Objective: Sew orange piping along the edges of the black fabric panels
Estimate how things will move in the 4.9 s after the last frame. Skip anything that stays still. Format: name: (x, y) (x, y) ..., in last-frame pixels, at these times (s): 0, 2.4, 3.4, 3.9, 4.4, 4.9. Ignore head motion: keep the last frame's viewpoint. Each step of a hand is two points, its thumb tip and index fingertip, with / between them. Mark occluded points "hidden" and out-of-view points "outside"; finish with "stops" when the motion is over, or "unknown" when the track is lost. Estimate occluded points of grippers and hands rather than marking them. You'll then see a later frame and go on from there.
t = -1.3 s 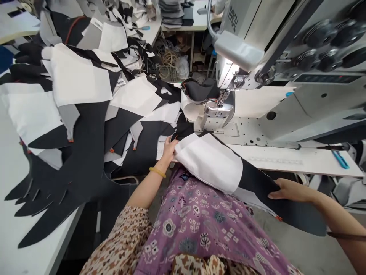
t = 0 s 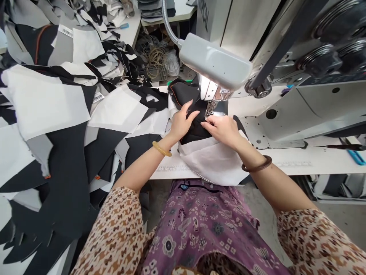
black fabric panel with white lining and orange piping: (210, 151) (234, 140) (270, 134) (269, 130) (260, 122) (257, 115)
left hand: (197, 110)/(192, 99) (206, 127)/(213, 117) (213, 132)/(211, 130) (213, 127)/(213, 128) (211, 127)/(210, 129) (209, 123)/(212, 122)

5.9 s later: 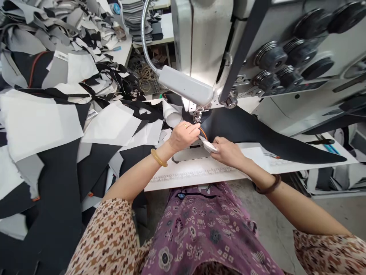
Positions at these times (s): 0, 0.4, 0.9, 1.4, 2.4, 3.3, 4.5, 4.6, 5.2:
black fabric panel with white lining and orange piping: (252, 134) (278, 148) (272, 127) (272, 123) (263, 123) (265, 127) (247, 152) (264, 150) (258, 141)
right hand: (213, 152)/(214, 151) (219, 141)/(222, 139) (215, 122)/(217, 120) (215, 131)/(211, 131) (217, 134)/(213, 136) (209, 137)/(206, 140) (217, 151)/(219, 148) (223, 146)/(223, 142) (210, 142)/(209, 146)

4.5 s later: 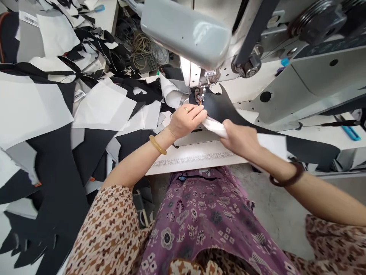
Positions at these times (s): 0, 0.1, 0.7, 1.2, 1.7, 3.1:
black fabric panel with white lining and orange piping: (257, 136) (279, 134) (275, 124) (274, 125) (271, 108) (258, 123)
left hand: (202, 114)/(202, 117) (203, 111)/(201, 116) (203, 117)/(200, 116) (199, 116)/(203, 115) (202, 111)/(200, 110) (194, 112)/(199, 109)
right hand: (222, 135)/(224, 132) (229, 129)/(230, 126) (215, 125)/(213, 131) (225, 127)/(221, 133) (225, 115)/(222, 122) (208, 118)/(206, 126)

